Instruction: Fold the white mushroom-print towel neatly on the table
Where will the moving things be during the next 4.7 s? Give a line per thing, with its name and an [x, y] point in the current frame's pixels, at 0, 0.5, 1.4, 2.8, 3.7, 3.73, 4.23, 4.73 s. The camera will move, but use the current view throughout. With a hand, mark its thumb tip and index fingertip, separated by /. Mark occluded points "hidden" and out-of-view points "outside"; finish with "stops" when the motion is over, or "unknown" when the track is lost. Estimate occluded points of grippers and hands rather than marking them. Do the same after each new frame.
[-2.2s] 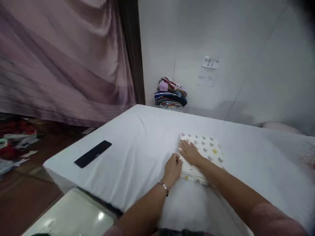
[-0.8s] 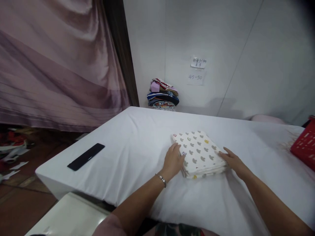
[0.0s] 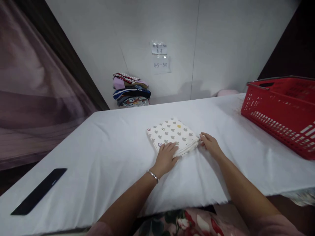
white mushroom-print towel: [173, 136] [172, 136] [171, 136] [172, 142] [170, 144] [170, 145] [173, 144] [175, 142]
left hand: [179, 157]/[180, 148] [179, 161]/[180, 148] [182, 159]/[181, 146] [171, 143]/[168, 135] [169, 141]/[164, 135] [168, 140]/[163, 133] [162, 134]/[156, 128] [163, 134]/[157, 128]
right hand: [200, 135]/[200, 134] [196, 137]/[198, 133] [193, 136]/[192, 130] [174, 134]/[174, 128] [167, 129]/[168, 123] [167, 129]/[168, 123] [168, 126]/[169, 121] [172, 125]/[173, 120]

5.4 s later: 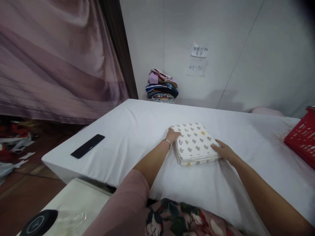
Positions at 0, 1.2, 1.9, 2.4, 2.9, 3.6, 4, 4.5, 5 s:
white mushroom-print towel: [194, 143] [188, 138] stops
left hand: [180, 132]/[173, 127] [176, 149]/[179, 146] [168, 150]/[174, 148] [166, 145]/[169, 144] [174, 132]/[171, 133] [170, 134]/[169, 135] [172, 127]/[171, 130] [170, 128]/[169, 129] [178, 132]/[178, 127]
right hand: [211, 143]/[216, 140] [202, 155]/[200, 147] [202, 155]/[200, 149] [188, 158]/[184, 149] stops

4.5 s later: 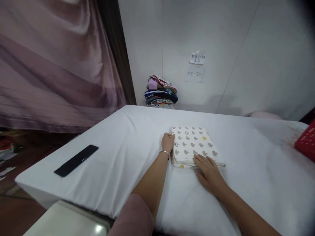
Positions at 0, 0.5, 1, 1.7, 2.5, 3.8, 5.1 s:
white mushroom-print towel: [194, 146] [194, 146] [193, 146] [195, 148] [204, 151] [205, 150] [208, 149]
left hand: [173, 135]/[172, 136] [183, 141]/[183, 134] [188, 151]/[187, 145] [178, 147]/[169, 140] [192, 153]/[191, 154] [193, 155]/[191, 150] unknown
right hand: [199, 171]/[192, 159] [199, 171]/[192, 158] [210, 161]/[209, 152] [209, 148]/[211, 146] [222, 147]/[223, 143] [197, 161]/[188, 150] [199, 171]/[191, 157]

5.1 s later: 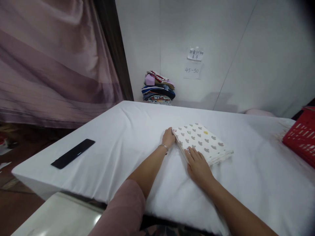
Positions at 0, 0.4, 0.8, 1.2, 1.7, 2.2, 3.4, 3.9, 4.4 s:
white mushroom-print towel: [201, 143] [201, 142] [199, 142] [200, 143] [200, 143] [198, 140] [199, 142] [196, 146] [197, 146]
right hand: [192, 163]/[185, 150] [191, 164]/[184, 150] [191, 163]/[184, 150] [191, 163]/[184, 150] [191, 163]/[184, 150] [191, 164]/[184, 150] [192, 158]/[187, 148] [208, 145]/[208, 140] [210, 141]/[213, 142]

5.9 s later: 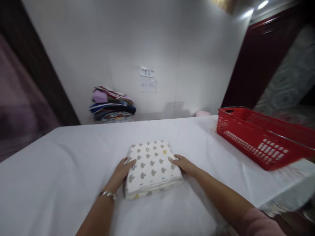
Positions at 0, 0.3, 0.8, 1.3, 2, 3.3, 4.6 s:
left hand: [136, 159]/[129, 158] [137, 167]/[134, 164] [136, 185]/[127, 176] [135, 186]/[129, 176] [135, 186]/[129, 176] [134, 161]/[132, 165] [145, 166]/[142, 157]

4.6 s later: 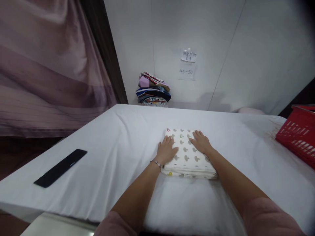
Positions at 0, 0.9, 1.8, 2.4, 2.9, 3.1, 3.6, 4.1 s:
white mushroom-print towel: [187, 153] [187, 151] [202, 153] stops
right hand: [190, 138]/[191, 133] [206, 155]/[211, 149] [232, 149]/[232, 141] [201, 182]/[197, 167] [199, 180]/[195, 167] [200, 181]/[195, 168] stops

